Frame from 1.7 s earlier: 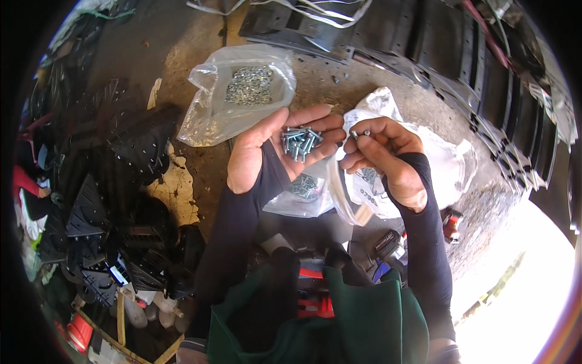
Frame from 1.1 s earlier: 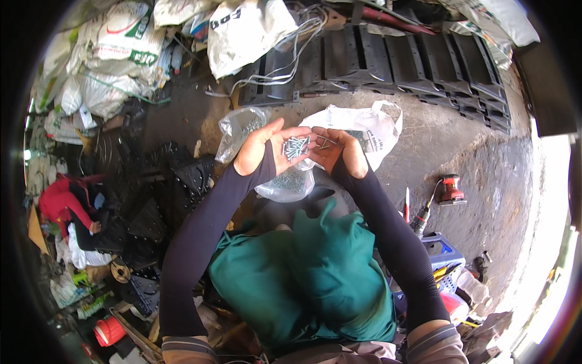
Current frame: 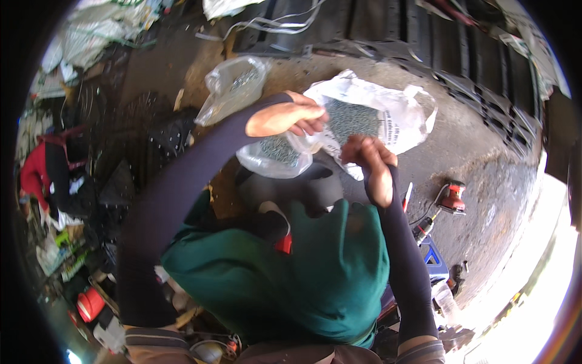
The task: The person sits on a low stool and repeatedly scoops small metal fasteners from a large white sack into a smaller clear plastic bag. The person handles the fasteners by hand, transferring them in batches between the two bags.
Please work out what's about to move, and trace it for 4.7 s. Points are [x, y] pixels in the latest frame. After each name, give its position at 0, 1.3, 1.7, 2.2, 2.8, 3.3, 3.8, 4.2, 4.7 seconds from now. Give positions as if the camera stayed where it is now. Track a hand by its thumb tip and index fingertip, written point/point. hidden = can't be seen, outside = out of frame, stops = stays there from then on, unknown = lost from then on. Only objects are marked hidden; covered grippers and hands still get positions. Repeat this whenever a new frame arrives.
handful of silver screws: hidden [279, 157] [274, 156] [268, 157] [269, 157] [267, 159] [272, 160] [275, 160] [277, 164]
left hand: [320, 108]/[324, 121] [266, 151]/[271, 145] [267, 143]/[280, 143] [267, 145]/[279, 145] [261, 147]/[277, 143] [259, 150]/[273, 143] [260, 156]/[275, 150] [271, 167]/[279, 152] [272, 166]/[272, 145]
right hand: [367, 143]/[350, 141] [284, 153]/[280, 151] [292, 127]/[275, 151] [288, 130]/[270, 154] [291, 150]/[294, 146] [278, 133]/[267, 143] [276, 137]/[266, 147] [274, 139]/[266, 151] [279, 145]/[267, 156]

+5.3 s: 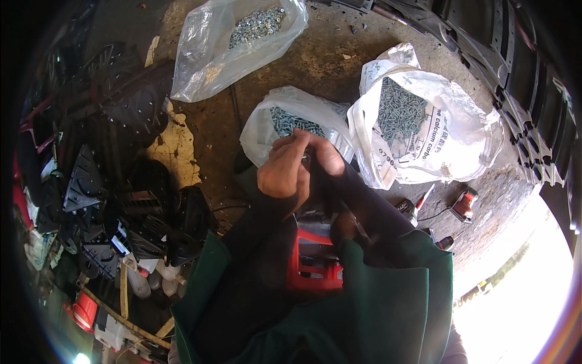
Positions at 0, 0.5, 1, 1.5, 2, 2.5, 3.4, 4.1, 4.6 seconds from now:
handful of silver screws: [306, 157] [301, 159] [295, 162] [455, 153] hidden hidden hidden hidden hidden
handful of silver screws: hidden hidden hidden hidden hidden hidden hidden [309, 135] [300, 149]
left hand: [295, 165]/[304, 132] [297, 164]/[307, 135] [247, 130]/[238, 104] [215, 20]/[231, 18] [234, 61]/[237, 48] [270, 150]/[264, 139] [276, 138]/[270, 127] [289, 148]/[292, 117] [278, 127]/[302, 121]
right hand: [297, 132]/[282, 144] [302, 133]/[292, 141] [298, 135]/[279, 153] [478, 135]/[444, 137] [394, 240]/[366, 213] [303, 134]/[294, 116] [302, 128]/[297, 98] [324, 128]/[307, 119] [334, 139]/[304, 134]

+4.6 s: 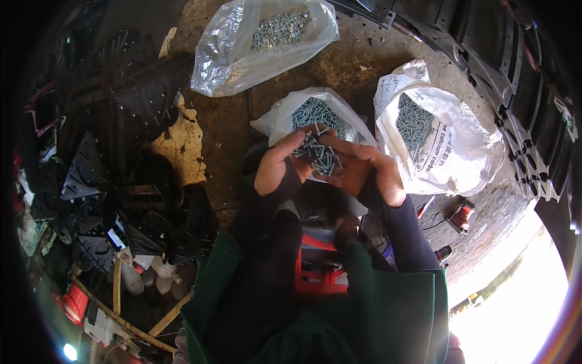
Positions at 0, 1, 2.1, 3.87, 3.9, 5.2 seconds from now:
small clear plastic bag of screws: [313, 123] [313, 123] [313, 123] [313, 123] [313, 123] [331, 131]
handful of silver screws: [318, 155] [313, 165] [310, 166] hidden hidden hidden
left hand: [298, 131]/[321, 127] [297, 134]/[325, 134] [282, 138]/[313, 140] [304, 159]/[310, 149] [301, 163]/[307, 154] [301, 133]/[302, 131]
right hand: [352, 147]/[322, 140] [359, 159]/[317, 156] [341, 123]/[312, 127] [413, 214]/[412, 188] [396, 240]/[386, 217] [331, 109]/[326, 103]

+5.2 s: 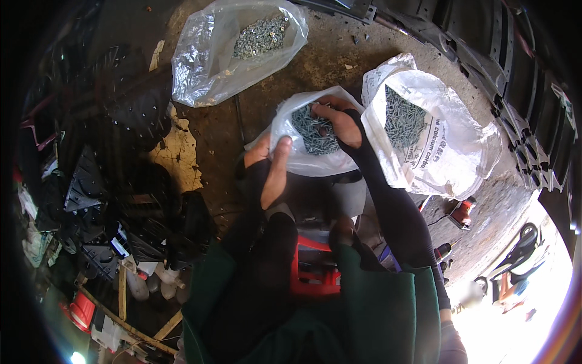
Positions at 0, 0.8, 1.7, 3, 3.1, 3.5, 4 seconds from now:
small clear plastic bag of screws: [314, 134] [300, 124] stops
handful of silver screws: hidden [313, 151] [303, 149] [300, 157] [301, 154] [305, 142] [310, 143]
left hand: [285, 138]/[287, 135] [284, 126]/[308, 126] [277, 134]/[295, 123] [276, 149]/[299, 139] [276, 148]/[300, 139] [264, 149]/[291, 139] [264, 152]/[289, 137]
right hand: [317, 110]/[313, 105] [329, 141]/[306, 129] [371, 120]/[331, 115] [314, 119]/[292, 124] [314, 118]/[293, 123] [325, 117]/[298, 116] [331, 119]/[305, 117]

